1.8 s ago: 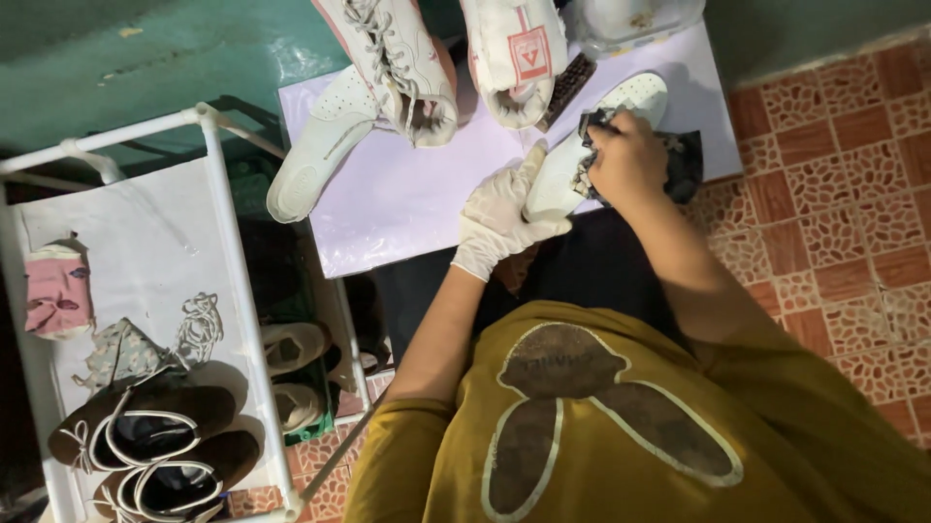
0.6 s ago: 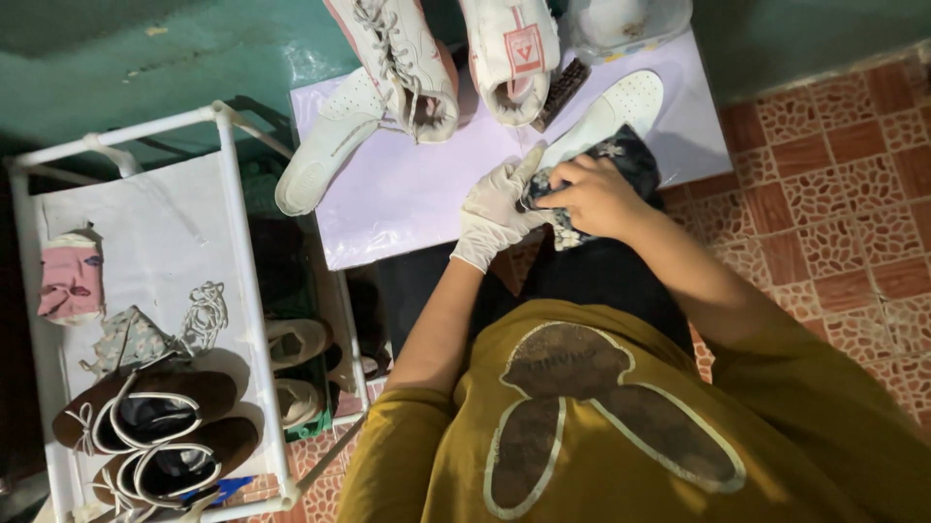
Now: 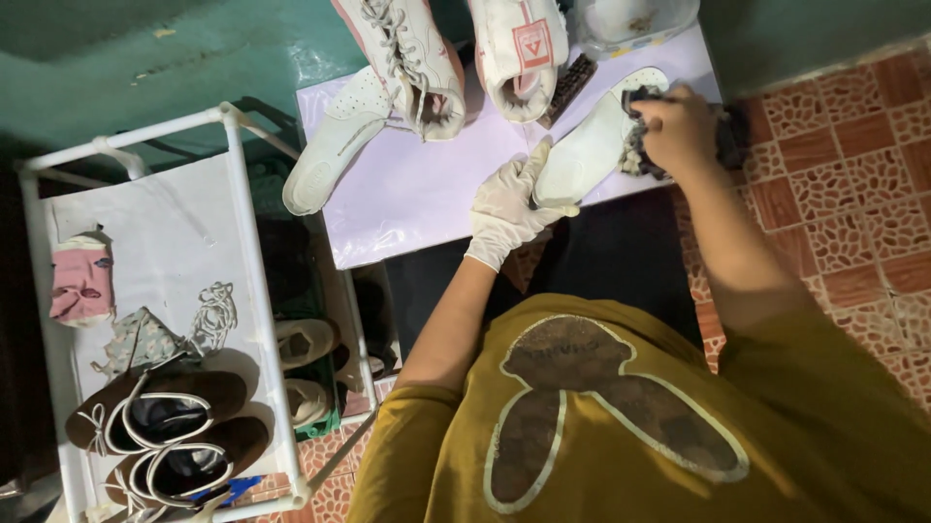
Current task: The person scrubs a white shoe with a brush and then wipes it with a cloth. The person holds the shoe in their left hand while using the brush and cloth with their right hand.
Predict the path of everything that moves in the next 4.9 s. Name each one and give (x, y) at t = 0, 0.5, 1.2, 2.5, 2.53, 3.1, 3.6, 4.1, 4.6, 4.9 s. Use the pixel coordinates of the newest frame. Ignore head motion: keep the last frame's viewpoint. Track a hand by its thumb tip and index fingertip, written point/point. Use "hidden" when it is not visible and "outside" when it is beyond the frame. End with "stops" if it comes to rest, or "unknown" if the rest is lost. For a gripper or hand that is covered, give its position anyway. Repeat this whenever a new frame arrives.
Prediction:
dark floral cloth: (684, 138) (674, 144) (631, 167) (638, 190) (641, 187) (631, 172) (621, 185) (619, 185) (653, 174) (653, 158)
left hand: (577, 212)/(546, 137) (567, 224)/(546, 137) (567, 222)/(544, 137) stops
right hand: (656, 123)/(633, 106) (635, 136)/(614, 126) (575, 183)/(556, 179) (599, 196)/(576, 197) (608, 189)/(585, 190) (587, 168)/(566, 155) (596, 193)/(565, 202) (573, 192)/(542, 185) (626, 189)/(592, 190) (625, 151)/(599, 134)

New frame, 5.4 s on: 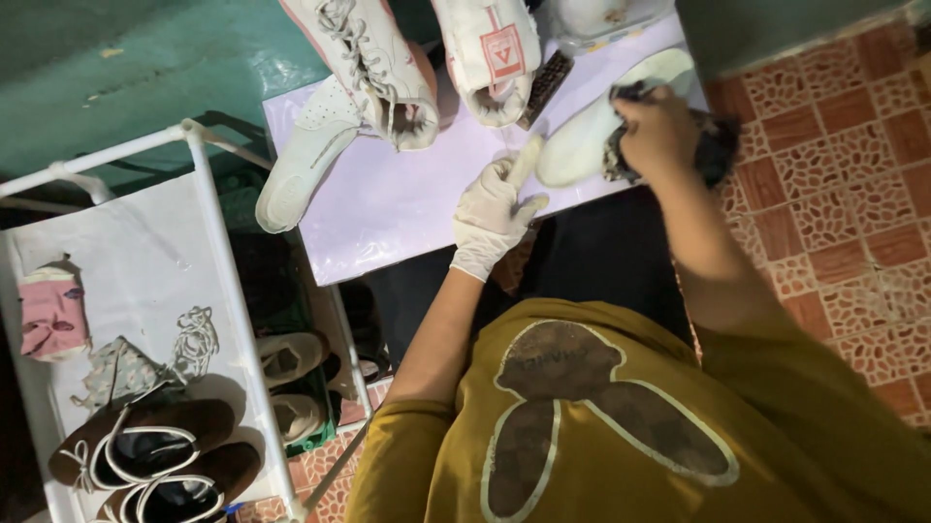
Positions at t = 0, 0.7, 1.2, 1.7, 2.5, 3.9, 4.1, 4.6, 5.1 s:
white shoe insole: (599, 128) (569, 139) (570, 146) (575, 144) (578, 147) (456, 208) (390, 232) (450, 237) (547, 158)
dark floral cloth: (678, 142) (690, 143) (637, 150) (673, 138) (686, 160) (648, 146) (553, 197) (625, 152) (669, 134)
left hand: (537, 205)/(536, 141) (525, 194)/(483, 151) (553, 227)/(515, 150) (548, 214)/(518, 156) (545, 217)/(514, 160) (404, 262)/(419, 260) (333, 296)/(362, 288) (378, 283)/(387, 270) (505, 192)/(475, 163)
right hand: (635, 122)/(614, 105) (710, 103)/(702, 72) (642, 116)/(629, 95) (640, 120)/(622, 102) (686, 143)/(674, 118) (602, 131)/(598, 109) (487, 194)/(475, 184) (600, 131)/(591, 123) (654, 112)/(650, 96)

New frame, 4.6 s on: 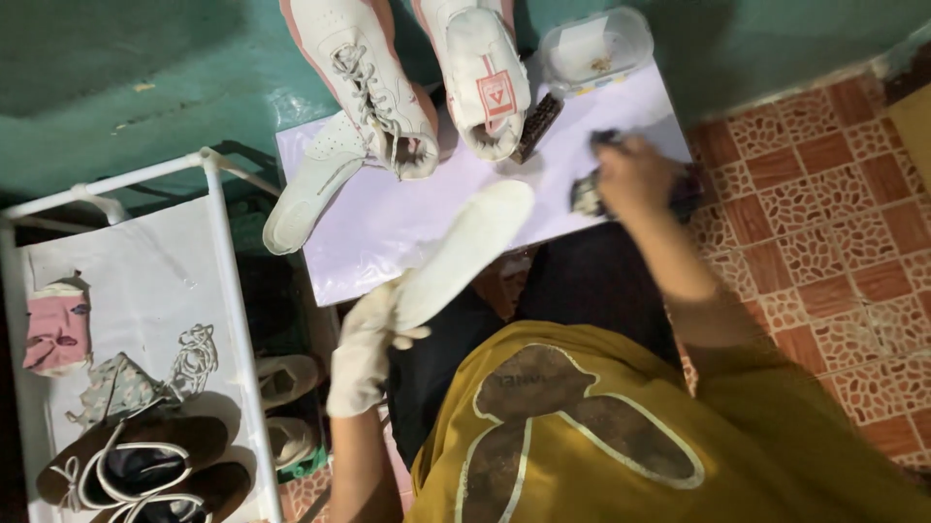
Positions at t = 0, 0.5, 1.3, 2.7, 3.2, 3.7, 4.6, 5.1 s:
white shoe insole: (463, 253) (556, 182) (559, 180) (558, 171) (568, 171) stops
dark floral cloth: (628, 182) (669, 168) (660, 150) (592, 213) (579, 211) (584, 210) (649, 202) (613, 200)
left hand: (394, 292)/(401, 282) (517, 212)/(488, 186) (528, 240)/(505, 184) (530, 257)/(506, 173) (519, 246)/(503, 198) (525, 257)/(514, 201) stops
right hand: (605, 162)/(596, 155) (655, 147)/(651, 132) (680, 142)/(677, 103) (537, 206)/(528, 197) (510, 236)/(503, 233) (523, 241)/(511, 245) (599, 198)/(577, 195) (559, 254)/(549, 189)

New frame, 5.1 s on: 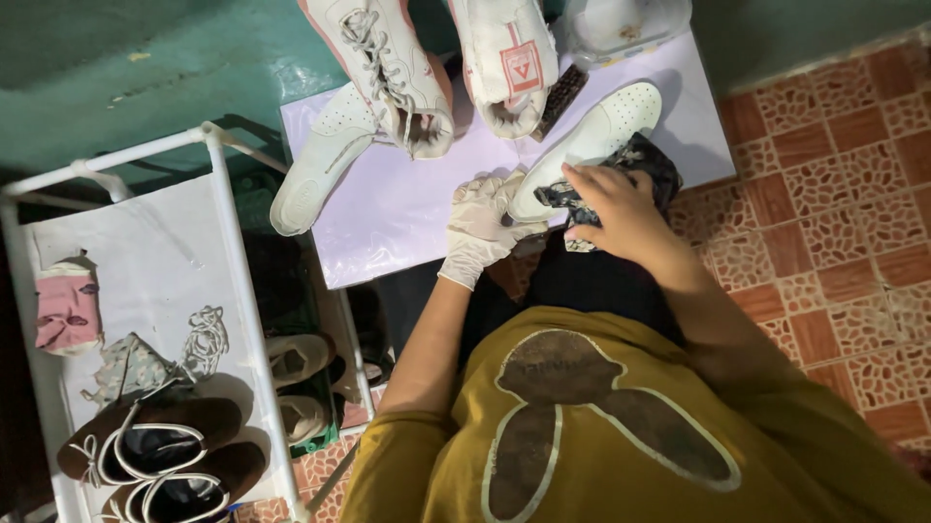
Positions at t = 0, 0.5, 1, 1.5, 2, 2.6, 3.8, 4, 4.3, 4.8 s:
white shoe insole: (585, 150) (580, 157) (578, 156) (575, 153) (579, 146) (567, 163) (580, 142) stops
dark floral cloth: (628, 177) (645, 158) (669, 146) (636, 165) (623, 161) (645, 149) (619, 150) (620, 154) (619, 155) (644, 145)
left hand: (539, 234)/(527, 181) (538, 233)/(526, 179) (537, 237)/(521, 190) (537, 238)/(520, 192) (540, 232)/(520, 188) (543, 222)/(524, 161) stops
right hand: (570, 235)/(561, 166) (624, 178)/(634, 133) (600, 181)/(607, 158) (547, 191)/(546, 184) (538, 191)/(539, 182) (580, 155)/(580, 147) (539, 187)/(538, 178) (536, 189)/(537, 180) (538, 181)/(538, 178) (559, 166)/(561, 157)

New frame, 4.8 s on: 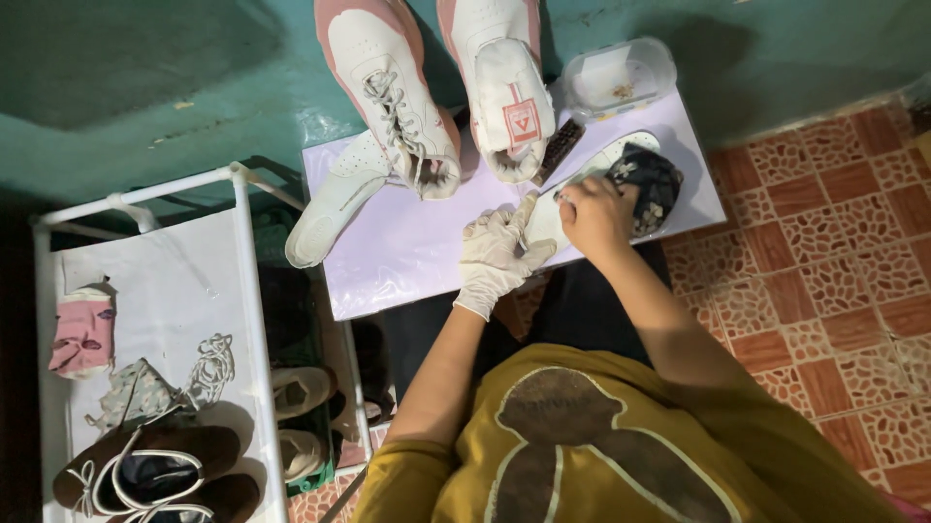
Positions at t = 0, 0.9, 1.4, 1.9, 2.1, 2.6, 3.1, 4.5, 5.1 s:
white shoe insole: (585, 177) (579, 190) (572, 186) (571, 186) (569, 186) (574, 183) (573, 187) (571, 194) (580, 196)
dark floral cloth: (643, 186) (609, 197) (600, 192) (599, 191) (600, 190) (602, 189) (602, 192) (606, 197) (654, 189)
left hand: (552, 255)/(533, 192) (529, 254)/(521, 200) (533, 258)/(523, 209) (529, 260)/(521, 214) (532, 263)/(522, 215) (535, 263)/(524, 216) (536, 264)/(525, 211) (543, 273)/(533, 208) (550, 269)/(531, 202)
right hand: (562, 203)/(564, 194) (531, 227)/(531, 218) (525, 245)/(524, 242) (530, 248)/(527, 242) (537, 257)/(533, 253) (535, 245)/(529, 245) (530, 225)/(530, 214) (546, 251)/(540, 254) (584, 222)/(577, 221)

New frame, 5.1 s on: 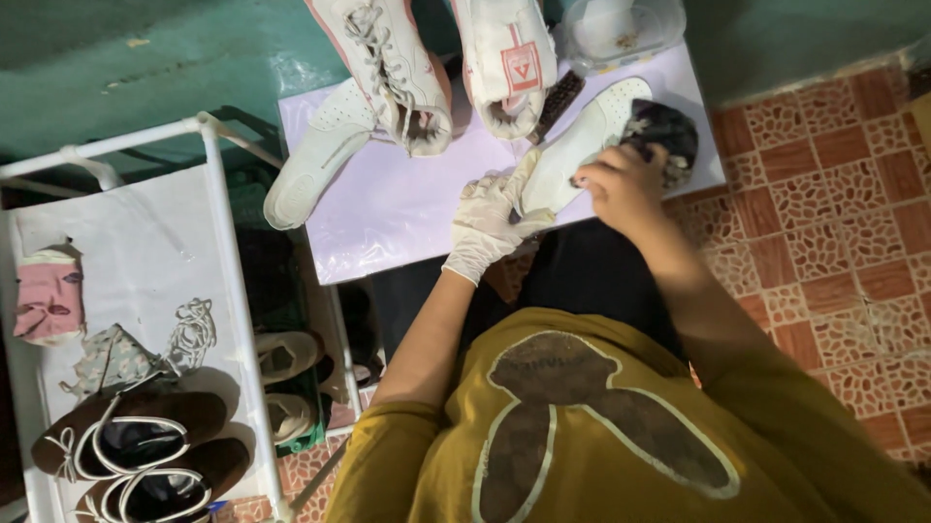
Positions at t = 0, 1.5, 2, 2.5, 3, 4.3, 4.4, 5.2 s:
dark floral cloth: (658, 142) (610, 158) (602, 160) (605, 157) (613, 151) (645, 130) (634, 136) (650, 136)
left hand: (549, 226)/(531, 155) (551, 233)/(539, 171) (547, 236)/(534, 157) (550, 244)/(540, 159) (559, 236)/(537, 162) (569, 229)/(540, 187) (560, 231)/(537, 183) (550, 217)/(544, 162)
right hand: (584, 179)/(577, 177) (544, 195)/(537, 193) (537, 214)/(533, 213) (547, 222)/(541, 218) (553, 215)/(556, 211) (569, 152)/(567, 147) (558, 173)/(552, 167) (593, 194)/(587, 194)

